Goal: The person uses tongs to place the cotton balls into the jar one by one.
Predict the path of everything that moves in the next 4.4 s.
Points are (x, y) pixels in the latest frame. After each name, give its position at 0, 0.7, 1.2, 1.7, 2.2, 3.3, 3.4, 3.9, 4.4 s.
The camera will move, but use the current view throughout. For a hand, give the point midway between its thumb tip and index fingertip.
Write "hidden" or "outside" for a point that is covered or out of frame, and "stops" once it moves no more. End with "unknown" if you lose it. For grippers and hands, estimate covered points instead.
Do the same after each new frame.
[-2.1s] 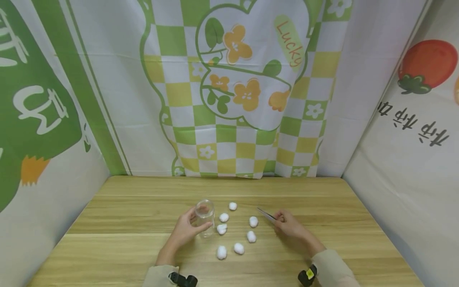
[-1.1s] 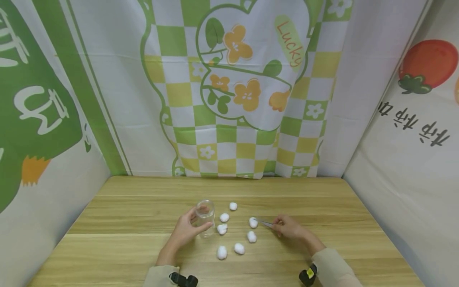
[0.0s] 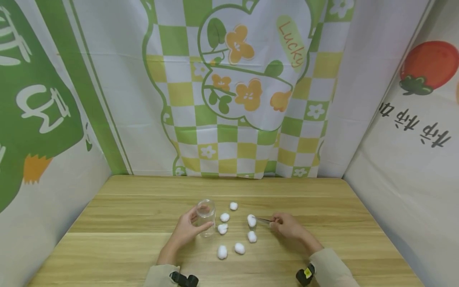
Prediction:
metal tweezers: (267, 221) (264, 214) (260, 210) (255, 207) (251, 205) (231, 203) (230, 203) (226, 204) (224, 206)
white cotton ball: (252, 221) (248, 213) (245, 209) (240, 206) (235, 204) (214, 202) (213, 202) (209, 203) (207, 210)
right hand: (264, 223) (261, 216) (257, 212) (251, 208) (247, 205) (228, 204) (227, 204) (223, 205) (221, 208)

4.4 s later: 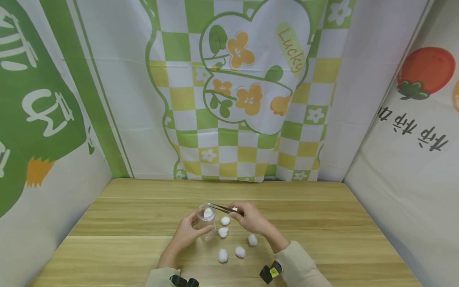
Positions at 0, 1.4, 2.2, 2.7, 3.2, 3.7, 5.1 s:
metal tweezers: (224, 209) (235, 212) (235, 224) (235, 230) (235, 234) (235, 235) (238, 230)
white cotton ball: (208, 213) (211, 233) stops
right hand: (222, 211) (233, 212) (234, 224) (234, 230) (233, 234) (232, 235) (236, 231)

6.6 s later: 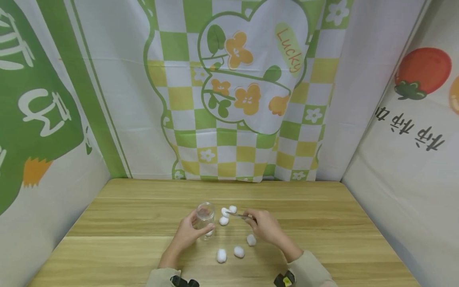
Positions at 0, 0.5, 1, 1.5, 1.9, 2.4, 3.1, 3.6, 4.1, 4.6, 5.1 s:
metal tweezers: (239, 215) (237, 210) (232, 208) (227, 208) (224, 209) (221, 211) (223, 215) (229, 215) (232, 216) (233, 222) (236, 231)
white cotton ball: (225, 212) (224, 206) (218, 204) (212, 204) (209, 206) (206, 208) (207, 212) (209, 223) hidden hidden hidden
right hand: (238, 217) (237, 213) (231, 210) (227, 210) (223, 212) (220, 213) (222, 217) (229, 217) (231, 218) (233, 224) (236, 232)

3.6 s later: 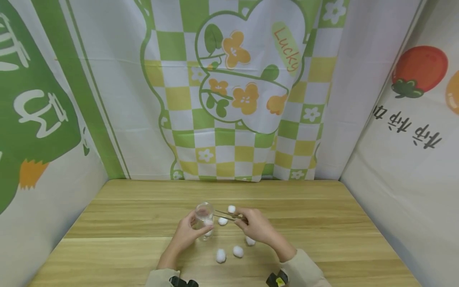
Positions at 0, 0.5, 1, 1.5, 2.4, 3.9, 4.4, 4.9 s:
metal tweezers: (228, 215) (231, 216) (232, 222) (235, 231) (234, 246) (233, 253) (234, 248) (235, 241)
white cotton ball: (221, 255) (221, 255) (221, 255) (221, 255) (221, 255) (220, 258) (221, 254) (223, 245)
right hand: (227, 217) (230, 218) (232, 223) (235, 232) (234, 246) (233, 252) (234, 248) (236, 242)

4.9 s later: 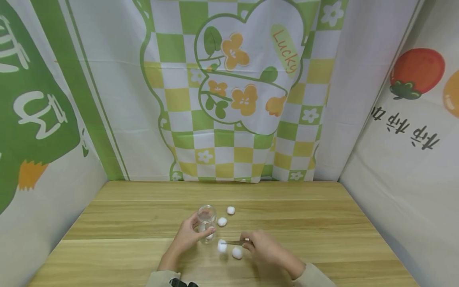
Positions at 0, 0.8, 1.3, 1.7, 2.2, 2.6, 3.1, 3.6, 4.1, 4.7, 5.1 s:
metal tweezers: (235, 242) (238, 227) (238, 220) (235, 216) (232, 213) (231, 210) (228, 210) (225, 211) (226, 212) (228, 212) (231, 211)
white cotton ball: (222, 246) (224, 230) (224, 220) (221, 216) (218, 213) (216, 210) (213, 210) (210, 211) (209, 227) stops
right hand: (235, 243) (239, 228) (239, 221) (237, 217) (233, 215) (231, 213) (228, 212) (225, 213) (226, 215) (228, 215) (231, 214)

